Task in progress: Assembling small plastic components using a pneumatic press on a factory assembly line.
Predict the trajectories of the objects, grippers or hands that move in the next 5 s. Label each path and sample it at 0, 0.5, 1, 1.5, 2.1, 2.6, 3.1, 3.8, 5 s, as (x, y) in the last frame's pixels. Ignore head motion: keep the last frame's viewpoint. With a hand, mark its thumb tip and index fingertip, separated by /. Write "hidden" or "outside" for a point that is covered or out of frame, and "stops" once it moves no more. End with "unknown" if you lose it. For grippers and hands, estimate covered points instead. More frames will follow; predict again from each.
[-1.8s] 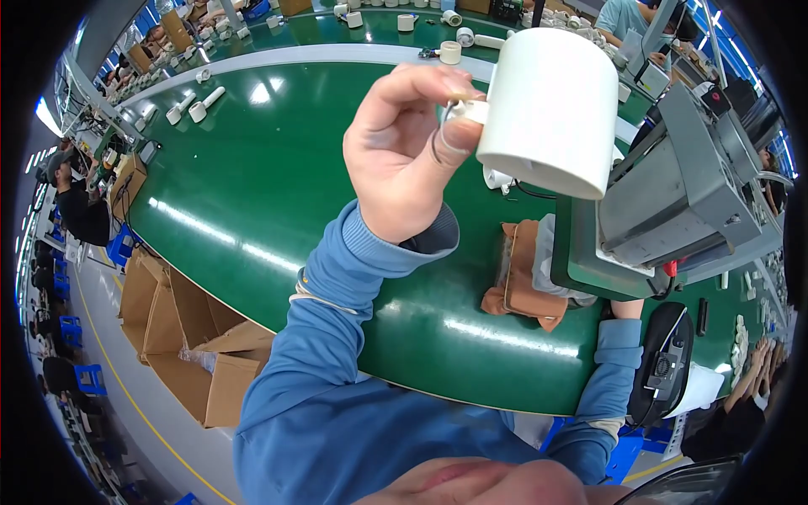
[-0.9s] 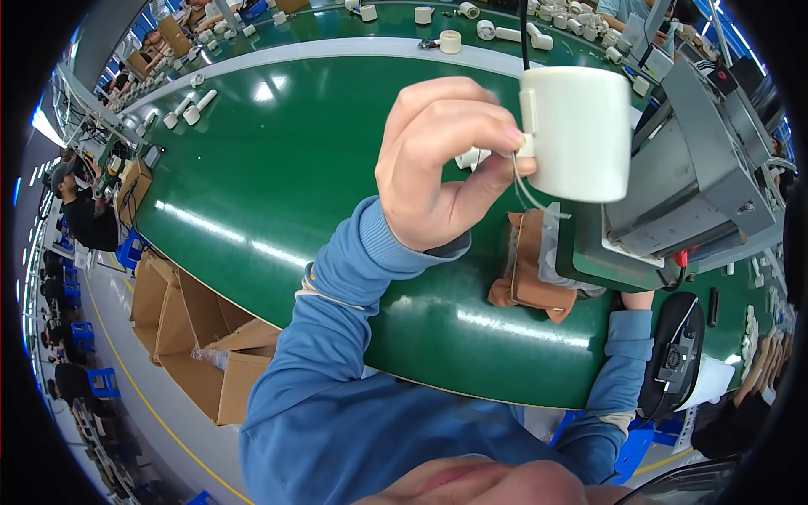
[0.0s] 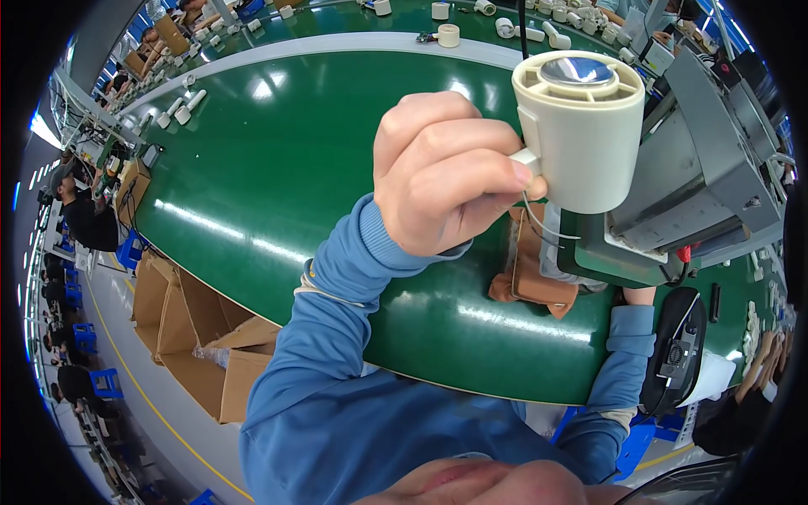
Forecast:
cream fan head with loose wires: (579, 130) (571, 133) (534, 62) (429, 75) (439, 88) (404, 91) stops
cream handheld fan: hidden hidden (503, 99) (503, 99) (503, 99) (463, 142) (415, 196) (461, 223) (503, 253)
left hand: (531, 169)/(524, 166) (522, 156)/(501, 143) (504, 88)/(491, 66) (425, 79)/(421, 76) (436, 94)/(436, 86) (443, 102)/(441, 92) (384, 114)/(394, 111) (466, 210)/(478, 170) (499, 247)/(508, 183)
right hand: (625, 259)/(630, 245) (625, 258)/(630, 244) (624, 256)/(630, 242) (616, 249)/(622, 235) (615, 264)/(627, 250) (616, 253)/(620, 249) (619, 241)/(622, 240) (631, 263)/(637, 254) (629, 258)/(639, 243)

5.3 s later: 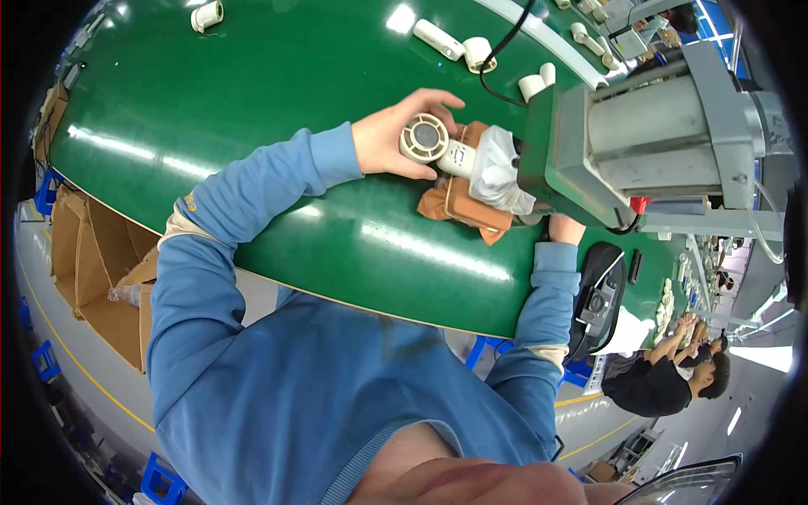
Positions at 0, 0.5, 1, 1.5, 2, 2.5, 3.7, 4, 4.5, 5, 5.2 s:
cream handheld fan: (439, 145) outside outside stops
cream handheld fan: (454, 47) (454, 47) (410, 20) (374, 121) (385, 112) (443, 155) outside stops
cream handheld fan: (535, 83) (535, 83) (535, 83) (535, 83) (535, 83) (535, 83) (535, 83) outside (365, 112) (433, 158) (460, 168)
left hand: (427, 168)/(455, 106) (383, 5)/outside (403, 24)/(404, 8) (425, 92)/(414, 93) (360, 146)/(357, 98) (400, 161)/(426, 120) (420, 39)/(420, 7) (405, 18)/outside (338, 135)/(348, 92) (371, 151)/(384, 101) (402, 160)/(420, 114)

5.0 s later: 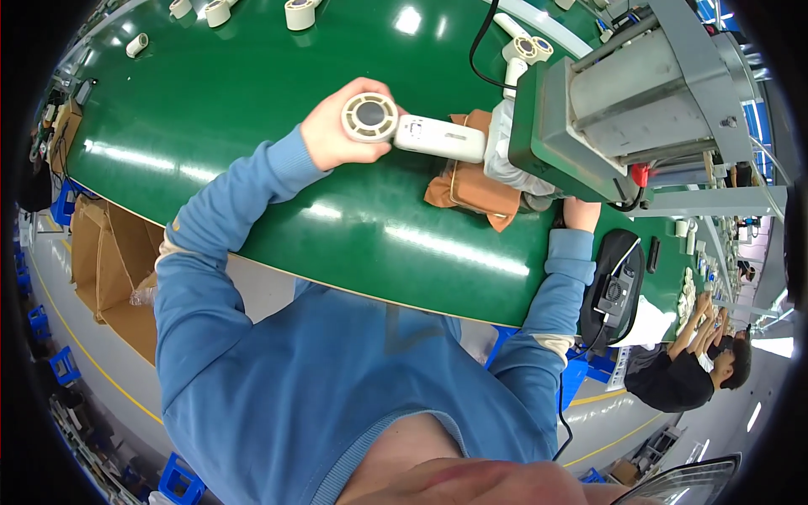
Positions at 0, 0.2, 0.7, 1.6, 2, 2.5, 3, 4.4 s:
cream handheld fan: (404, 126) (436, 137) (435, 124) outside stops
cream handheld fan: (516, 63) (516, 63) (516, 63) (467, 46) (409, 38) (437, 143) (437, 133) outside
cream handheld fan: (524, 37) (524, 37) (524, 37) (524, 37) (524, 37) (524, 37) (524, 37) (407, 38)
left hand: (378, 147)/(387, 100) (408, 155)/(422, 111) (426, 162)/(447, 126) (454, 32)/(472, 28) (390, 44)/(390, 28) (411, 160)/(412, 117) (432, 165)/(446, 118) (377, 55)/(384, 30)

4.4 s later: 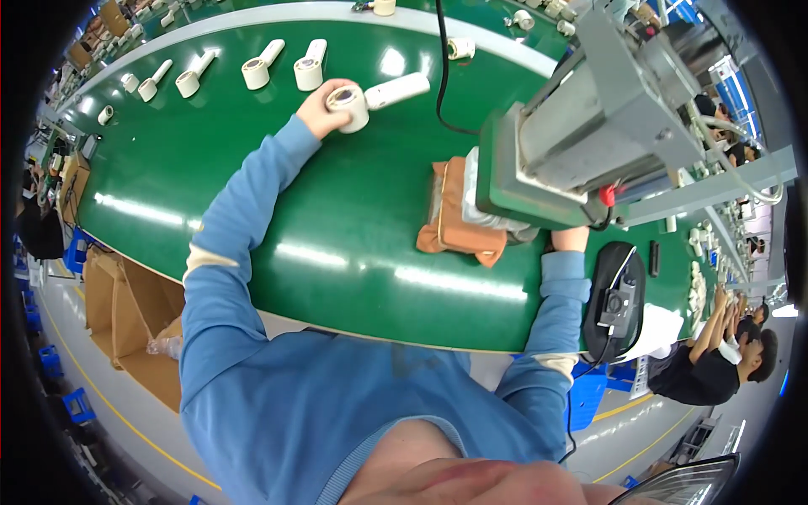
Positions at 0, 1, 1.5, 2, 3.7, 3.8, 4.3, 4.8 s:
cream handheld fan: (372, 100) (414, 192) (396, 171) (322, 83) (280, 70) stops
left hand: (350, 116)/(354, 90) (404, 209)/(415, 165) (386, 168)/(393, 144) (345, 94)/(332, 75) (361, 91)/(360, 70) (359, 91)/(358, 71) (366, 89)/(366, 69) (394, 98)/(400, 84)
right hand: (561, 203)/(569, 193) (550, 212)/(559, 207) (554, 212)/(558, 209) (539, 198)/(541, 200) (551, 208)/(553, 208) (549, 208)/(552, 208) (553, 206)/(555, 207) (559, 227)/(565, 220)

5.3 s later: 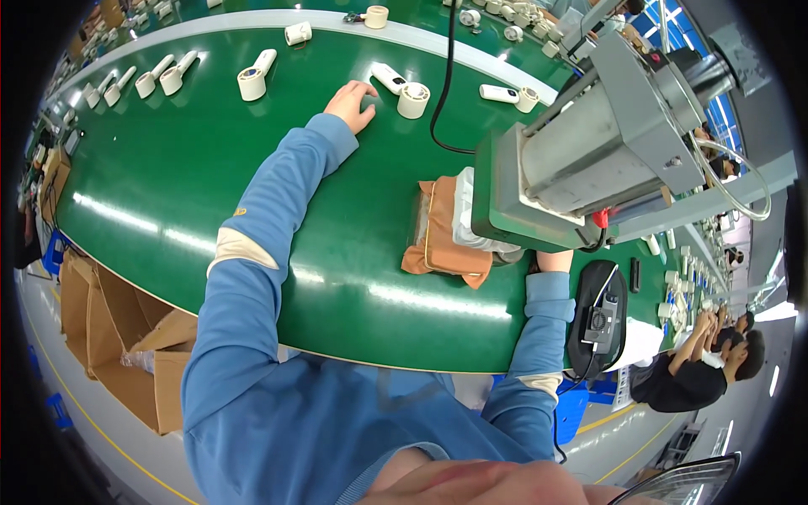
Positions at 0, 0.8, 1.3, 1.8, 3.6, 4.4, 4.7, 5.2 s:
cream handheld fan: (401, 91) (401, 91) (361, 83) (359, 74) (302, 58) stops
cream handheld fan: (614, 203) (614, 203) (614, 203) (614, 203) (614, 203) (614, 203) (614, 203) (419, 114)
left hand: (368, 108)/(372, 96) (368, 105)/(372, 96) (362, 101)/(357, 87) (364, 104)/(361, 83) (357, 103)/(361, 88) (373, 105)/(376, 92) (372, 106)/(373, 94) (400, 121)/(404, 96)

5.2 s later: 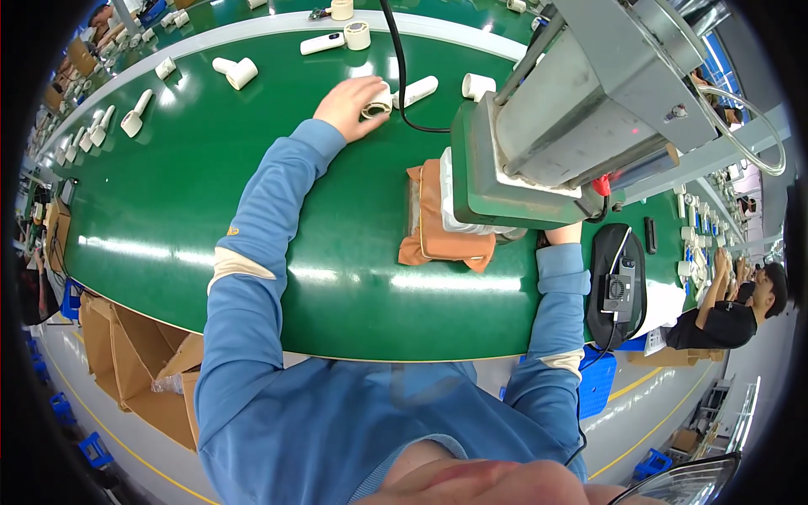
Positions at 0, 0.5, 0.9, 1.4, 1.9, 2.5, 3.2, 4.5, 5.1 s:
cream handheld fan: (394, 97) (378, 85) (338, 132) (320, 202) (388, 210) (324, 78) (278, 70) stops
cream handheld fan: (477, 87) (477, 87) (477, 87) (477, 87) (477, 87) (477, 87) (349, 85) (406, 204) (350, 72)
left hand: (379, 108)/(378, 82) (367, 100)/(359, 76) (340, 135)/(325, 107) (318, 212)/(305, 173) (397, 219)/(394, 170) (357, 105)/(345, 83) (370, 91)/(359, 71) (388, 226)/(401, 189) (368, 86)/(353, 65)

